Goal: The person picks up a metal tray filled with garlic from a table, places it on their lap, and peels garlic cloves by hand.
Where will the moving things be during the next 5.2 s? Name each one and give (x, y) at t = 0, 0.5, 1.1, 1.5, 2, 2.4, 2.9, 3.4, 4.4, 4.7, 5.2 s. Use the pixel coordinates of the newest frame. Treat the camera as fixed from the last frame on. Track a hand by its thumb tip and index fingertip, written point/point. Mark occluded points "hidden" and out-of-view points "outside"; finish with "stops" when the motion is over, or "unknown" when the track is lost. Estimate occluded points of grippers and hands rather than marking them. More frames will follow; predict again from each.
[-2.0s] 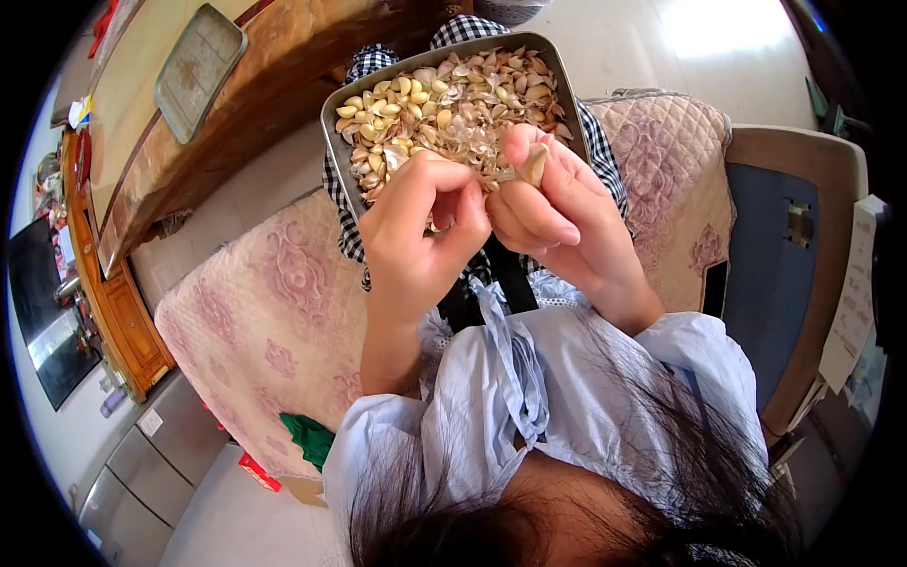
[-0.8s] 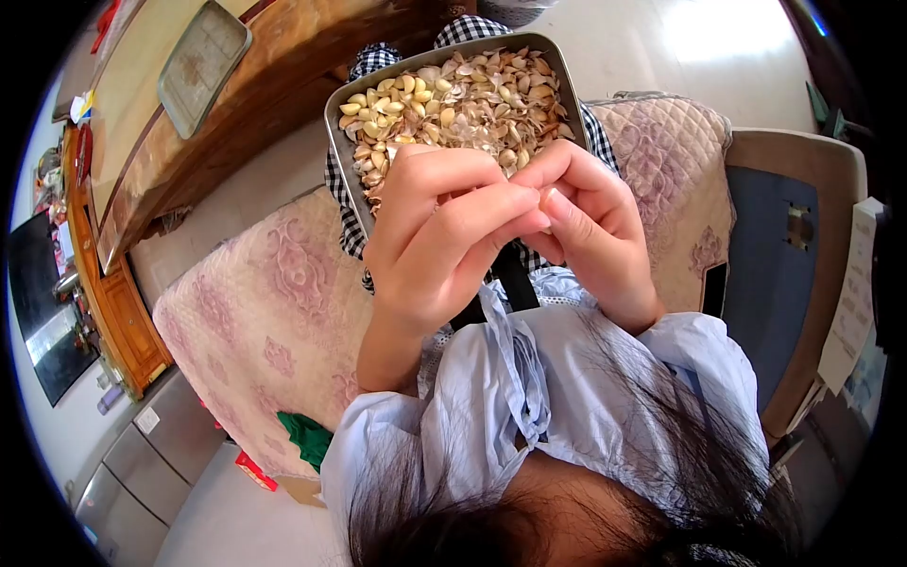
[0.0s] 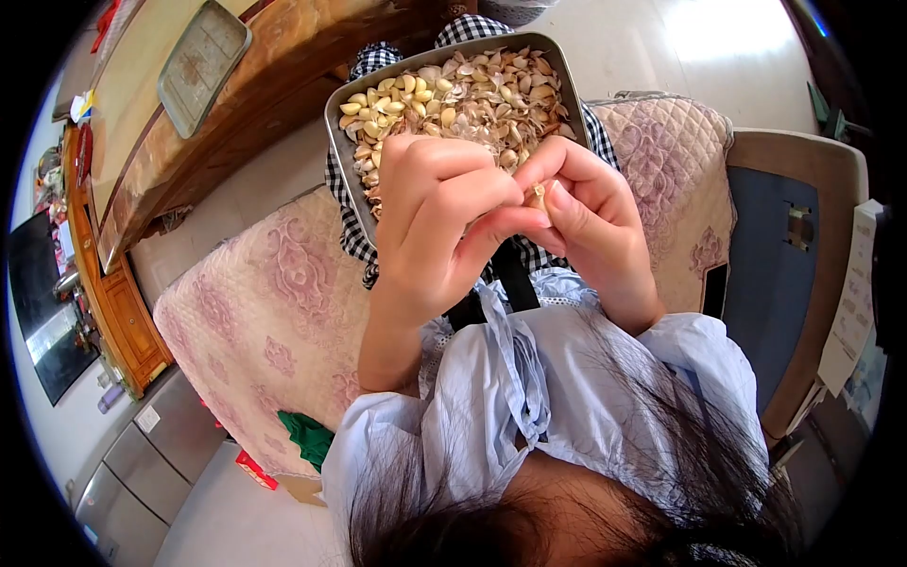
plump garlic clove: (536, 197) (542, 183) (549, 167) (568, 182) (524, 191) (525, 189) (514, 180) (533, 201) (428, 198) stops
left hand: (539, 210)/(522, 182) (530, 219)/(524, 196) (528, 213)/(510, 198) (472, 143)/(476, 124) (541, 205)/(514, 159) (533, 216)/(501, 168) (527, 197)/(510, 179) (482, 169)/(469, 173) (379, 135)/(378, 132) (415, 180)/(411, 167) (420, 175)/(411, 161)
right hand: (555, 186)/(520, 181) (545, 198)/(517, 195) (571, 149)/(527, 146) (603, 175)/(548, 156) (530, 210)/(547, 159) (537, 207)/(532, 159) (516, 207)/(536, 182) (529, 228)/(555, 195) (560, 140)/(568, 128) (547, 153)/(555, 149) (519, 174)/(529, 169)

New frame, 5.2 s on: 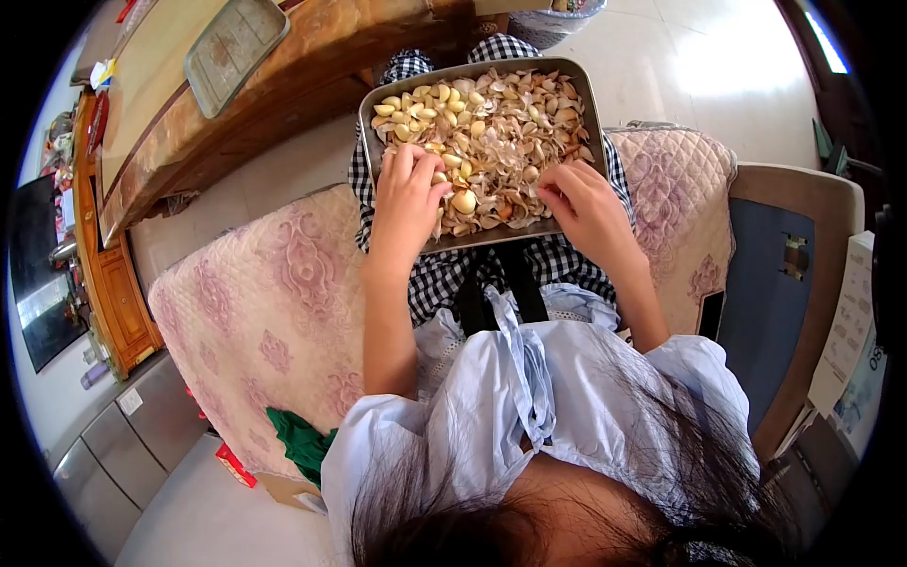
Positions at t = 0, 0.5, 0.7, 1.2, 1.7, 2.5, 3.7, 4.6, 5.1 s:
small garlic clove: hidden hidden hidden (560, 190) (562, 154) hidden hidden hidden hidden
left hand: (447, 181)/(441, 166) (448, 178)/(433, 172) (502, 168)/(495, 161) (515, 151)/(520, 154) (458, 152)/(453, 143) (461, 194)/(456, 169) (487, 219)/(489, 188) (468, 170)/(467, 154) (465, 203)/(461, 175)
right hand: (544, 188)/(553, 184) (536, 186)/(541, 178) (509, 194)/(506, 155) (560, 132)/(543, 132) (586, 135)/(552, 123) (539, 167)/(530, 142) (538, 207)/(517, 183) (520, 191)/(508, 172) (509, 196)/(500, 182)

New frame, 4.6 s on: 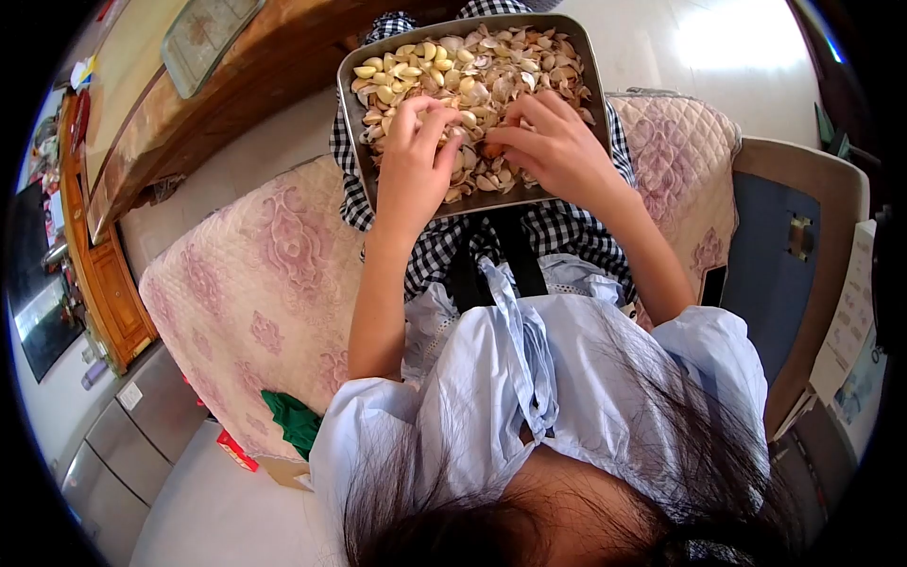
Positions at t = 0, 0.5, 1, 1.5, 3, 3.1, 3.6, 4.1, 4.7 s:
plump garlic clove: (449, 159) (449, 159) (437, 138) (448, 140) (457, 149) (481, 147) stops
left hand: (458, 132)/(456, 115) (456, 168)/(450, 138) (446, 138)/(433, 125) (438, 135)/(436, 122) (457, 164)/(451, 158) (438, 150)/(430, 137) (437, 140)/(443, 114) (417, 152)/(416, 133) (417, 167)/(413, 157)
right hand: (516, 154)/(502, 134) (504, 159)/(494, 144) (479, 166)/(470, 148) (508, 125)/(504, 106) (515, 147)/(514, 128) (523, 148)/(519, 125) (529, 128)/(524, 108) (530, 129)/(525, 111) unknown

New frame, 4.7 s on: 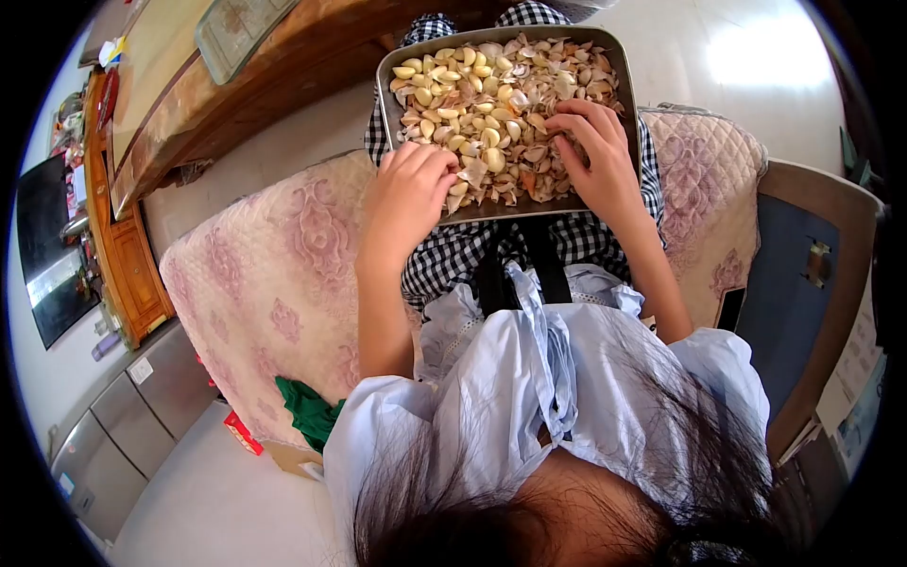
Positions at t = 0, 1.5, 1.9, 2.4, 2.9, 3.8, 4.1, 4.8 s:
left hand: (452, 169)/(449, 159) (496, 149)/(497, 121) (494, 133)/(492, 103) (512, 126)/(508, 123) (510, 122)/(506, 119) stops

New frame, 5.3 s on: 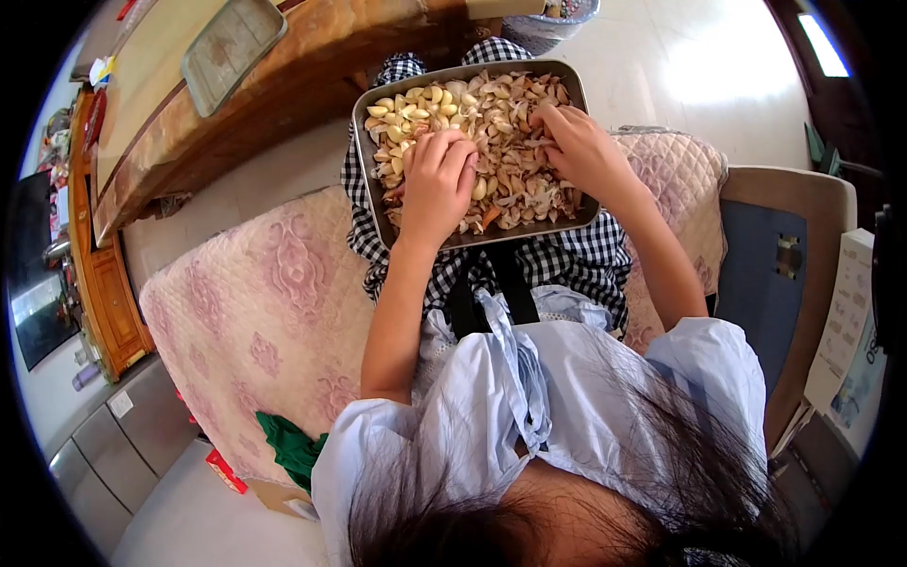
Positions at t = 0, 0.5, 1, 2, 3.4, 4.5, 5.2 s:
white-skinned garlic clove: hidden (505, 149) (496, 148) hidden (497, 156) (486, 147) (501, 154)
left hand: (472, 154)/(472, 149) (519, 158)/(511, 124) (498, 147)/(488, 134) (517, 166)/(505, 151) (496, 157)/(499, 145) (492, 145)/(498, 130) (491, 143)/(512, 144)
right hand: (551, 138)/(541, 113) (523, 136)/(510, 128) (509, 148)/(506, 133) (519, 146)/(517, 133) (515, 157)/(512, 144) (501, 159)/(505, 155) (539, 134)/(537, 127)

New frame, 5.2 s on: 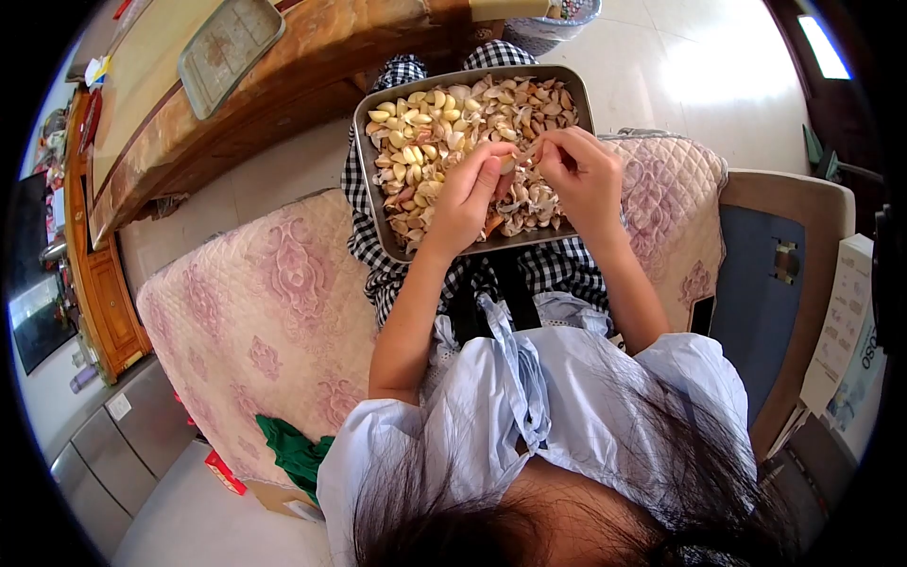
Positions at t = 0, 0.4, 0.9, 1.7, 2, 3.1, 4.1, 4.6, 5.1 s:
white-skinned garlic clove: (506, 163) (513, 163) (518, 165) (509, 172) (506, 177) (527, 209) (515, 190) (497, 170) (498, 182)
left hand: (497, 152)/(517, 152) (507, 157)/(513, 155) (529, 171)/(516, 153) (509, 175)/(507, 157) (509, 178)/(503, 158) (538, 223)/(505, 187) (532, 195)/(518, 175) (501, 175)/(500, 154) (515, 201)/(504, 160)
right hand: (545, 144)/(543, 137) (524, 164)/(534, 150) (537, 137)/(536, 153) (529, 186)/(529, 172) (530, 189)/(529, 174) (547, 215)/(557, 193) (541, 190)/(538, 168) (565, 184)/(568, 166) (546, 155)/(544, 138)

